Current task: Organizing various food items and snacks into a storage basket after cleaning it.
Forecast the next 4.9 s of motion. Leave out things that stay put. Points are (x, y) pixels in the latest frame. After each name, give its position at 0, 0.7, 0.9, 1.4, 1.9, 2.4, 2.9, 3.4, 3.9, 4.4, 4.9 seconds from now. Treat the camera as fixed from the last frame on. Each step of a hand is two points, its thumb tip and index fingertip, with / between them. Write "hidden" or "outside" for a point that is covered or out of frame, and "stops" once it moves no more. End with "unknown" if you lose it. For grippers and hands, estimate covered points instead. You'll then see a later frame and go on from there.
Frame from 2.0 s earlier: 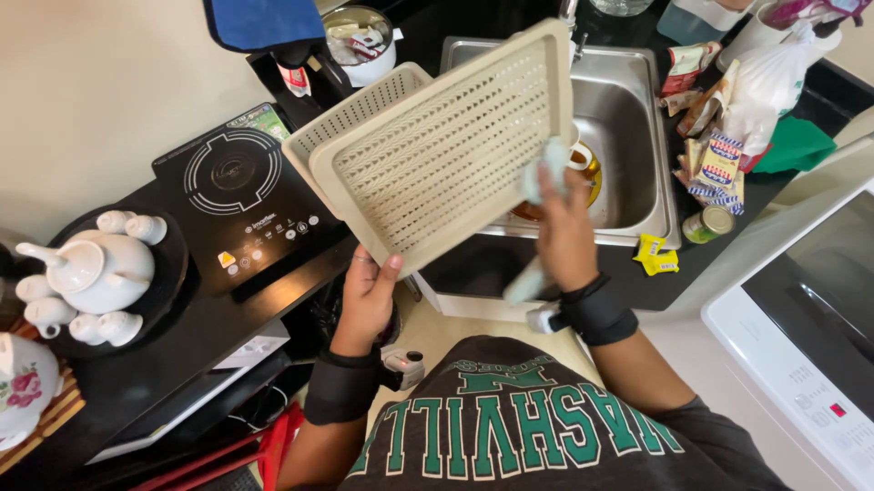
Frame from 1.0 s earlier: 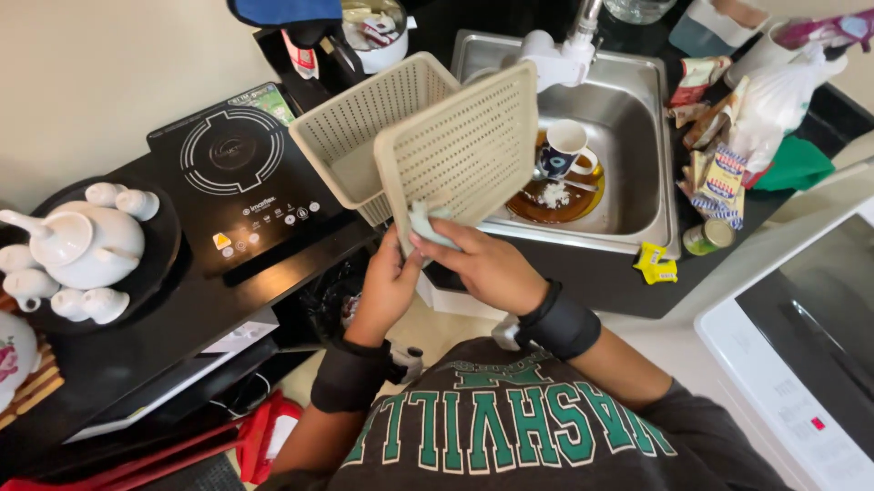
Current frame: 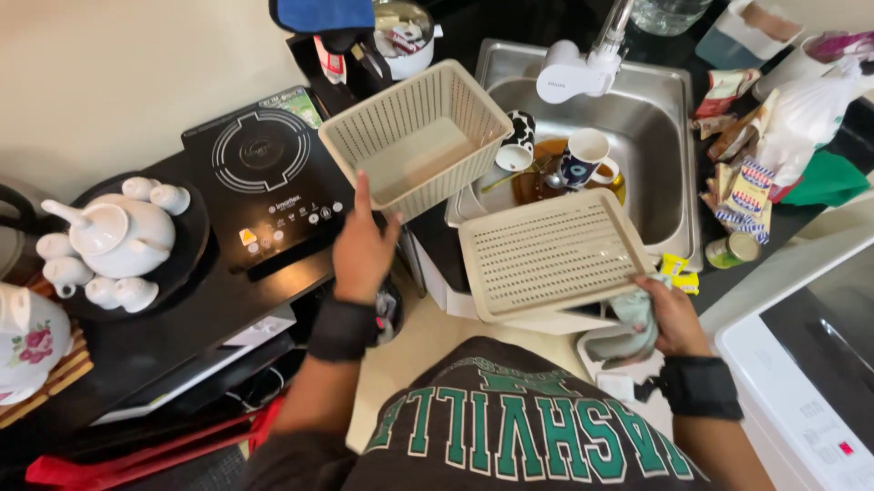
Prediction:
beige perforated tray lid: (553, 255) (460, 217) (448, 227) (453, 229) (480, 225) stops
beige slotted storage basket: (415, 139) (430, 146) (440, 161) (440, 162) (454, 161) (454, 161) (454, 161) (454, 161) (454, 161) (453, 170) (439, 175)
pale green cloth: (634, 316) (519, 264) (505, 265) (511, 248) (630, 254) (622, 253) (601, 278) stops
small yellow sachets: (677, 274) (677, 274) (677, 274) (677, 274) (677, 274) (677, 274) (662, 262) (655, 285) (635, 276) (628, 282) (618, 301)
small green-label tin can: (732, 251) (732, 251) (732, 251) (732, 251) (732, 251) (732, 251) (732, 251) (732, 251) (732, 251) (732, 251) (712, 267)
left hand: (400, 220)/(351, 178) (380, 205)/(363, 206) (388, 212)/(372, 208) (398, 227)/(381, 208) (428, 261)/(389, 228) (423, 269)/(394, 235) (395, 243)/(360, 217) (429, 251)/(415, 210) (424, 255)/(420, 208) (423, 253)/(414, 217) (406, 247)/(394, 235)
right hand: (643, 280)/(629, 279) (523, 220)/(516, 226) (506, 219)/(501, 227) (507, 218)/(515, 233) (617, 236)/(648, 212) (590, 254)/(634, 219) (651, 276)/(659, 251) (651, 288)/(651, 273) (629, 279)/(635, 266) (634, 282)/(642, 264) (714, 270)/(723, 245)

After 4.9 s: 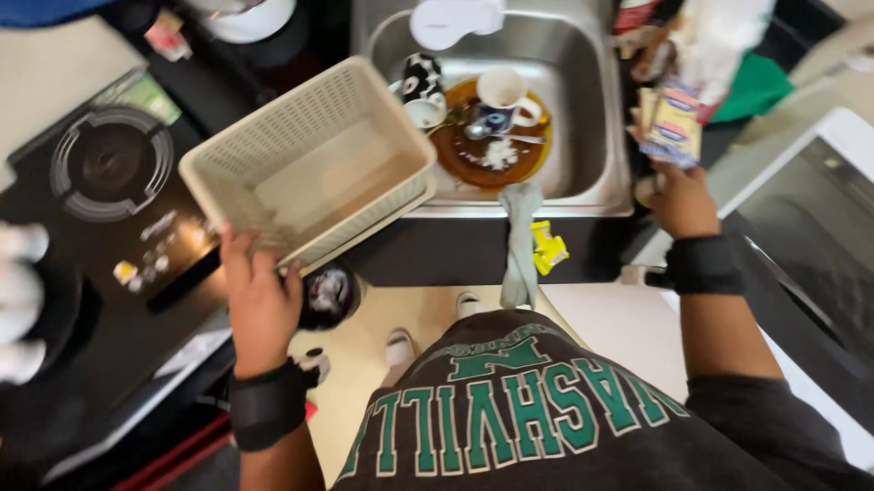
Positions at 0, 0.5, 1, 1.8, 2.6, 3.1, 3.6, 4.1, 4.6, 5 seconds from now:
beige slotted storage basket: (311, 166) (308, 166) (271, 177) (280, 166) (276, 159) (273, 155) (279, 153) (283, 148) (290, 152) (253, 160)
small green-label tin can: (650, 188) (560, 120) (369, 172) (347, 129) stops
stack of SkyFlakes cracker packs: (672, 123) (672, 123) (672, 123) (672, 123) (665, 126) (658, 142) (659, 146) (700, 139) (683, 156) (650, 107)
left hand: (294, 262)/(272, 256) (310, 279)/(304, 273) (302, 286)/(299, 269) (309, 275)/(304, 267) (311, 253)/(297, 254) (310, 254)/(296, 253) (313, 250)/(300, 251) (312, 244)/(297, 242) (335, 260)/(310, 224) (334, 300)/(305, 248)
right hand: (651, 193)/(659, 163) (578, 133)/(575, 83) (405, 172)/(358, 177) (545, 148)/(535, 115) (630, 146)/(702, 127) (624, 184)/(695, 145) (631, 171)/(697, 154) (656, 160)/(738, 153) (652, 178)/(691, 167) (602, 149)/(675, 97)

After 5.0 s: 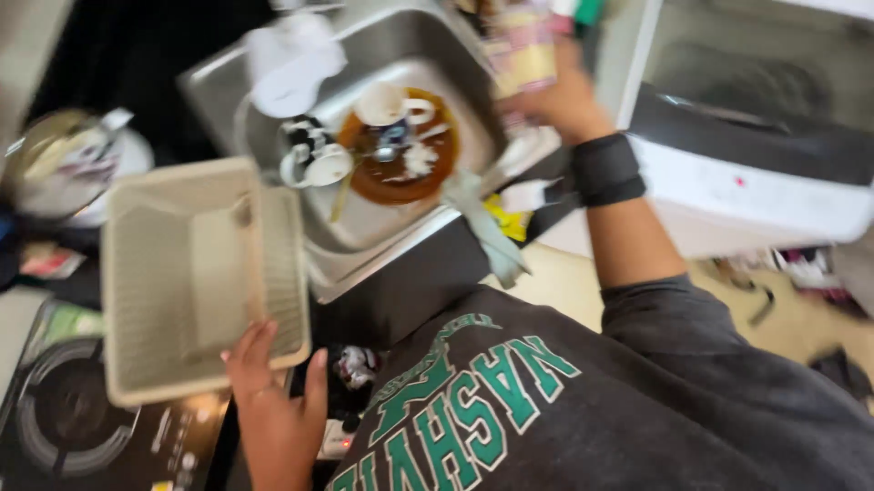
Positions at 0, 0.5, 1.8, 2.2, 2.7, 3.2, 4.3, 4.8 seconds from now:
stack of SkyFlakes cracker packs: (522, 52) (353, 336) (364, 316) (364, 307) (395, 303) (392, 294) (388, 298) (380, 296)
left hand: (323, 357)/(273, 326) (385, 386)/(269, 299) (379, 345)/(343, 307) (381, 332)/(329, 276) (398, 328)/(382, 281) (388, 328)/(366, 277) (388, 331)/(365, 277) (383, 321)/(358, 277)
right hand: (504, 107)/(545, 30) (380, 339)/(311, 287) (404, 322)/(354, 261) (408, 315)/(368, 267) (427, 309)/(392, 269) (417, 305)/(394, 248) (416, 302)/(387, 265) (420, 301)/(385, 260)

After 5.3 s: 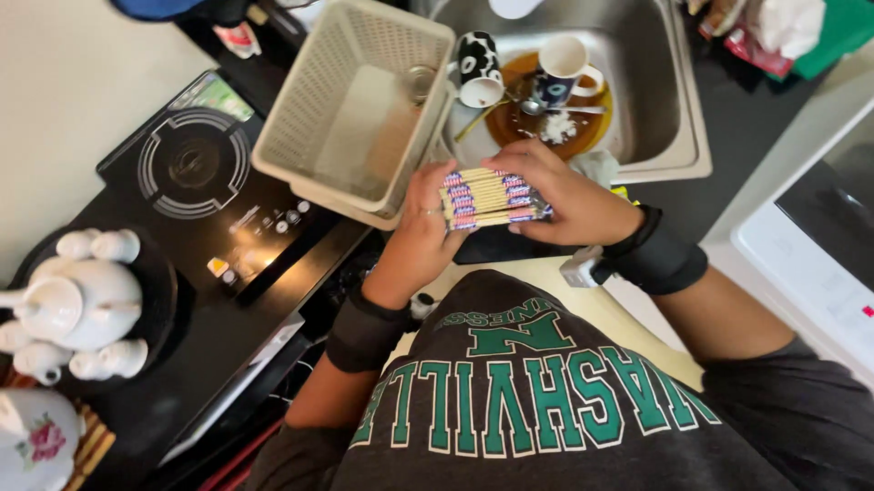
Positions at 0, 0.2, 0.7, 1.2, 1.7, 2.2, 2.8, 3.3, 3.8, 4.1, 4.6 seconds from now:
beige slotted storage basket: (358, 106) (358, 106) (358, 106) (327, 108) (332, 107) (343, 126) (348, 123) (344, 120) (344, 121) (344, 122) (333, 115)
stack of SkyFlakes cracker packs: (489, 198) (461, 170) (345, 67) (369, 63) (387, 76) (395, 97) (404, 100) (391, 90) (399, 95) (398, 91) (385, 96)
left hand: (470, 226)/(453, 161) (450, 205)/(411, 136) (389, 181)/(299, 121) (384, 199)/(356, 173) (379, 203)/(361, 182) (361, 228)/(348, 206) (372, 226)/(354, 200) (376, 224)/(354, 200) (377, 222)/(354, 200) (377, 224)/(354, 201) (374, 218)/(350, 195)
right hand: (518, 229)/(486, 164) (495, 200)/(456, 128) (392, 83)/(334, 17) (377, 59)/(347, 5) (395, 67)/(371, 41) (407, 98)/(373, 47) (412, 95)/(377, 31) (401, 84)/(380, 51) (406, 79)/(391, 61) (405, 71)/(406, 60) (391, 66)/(375, 46)

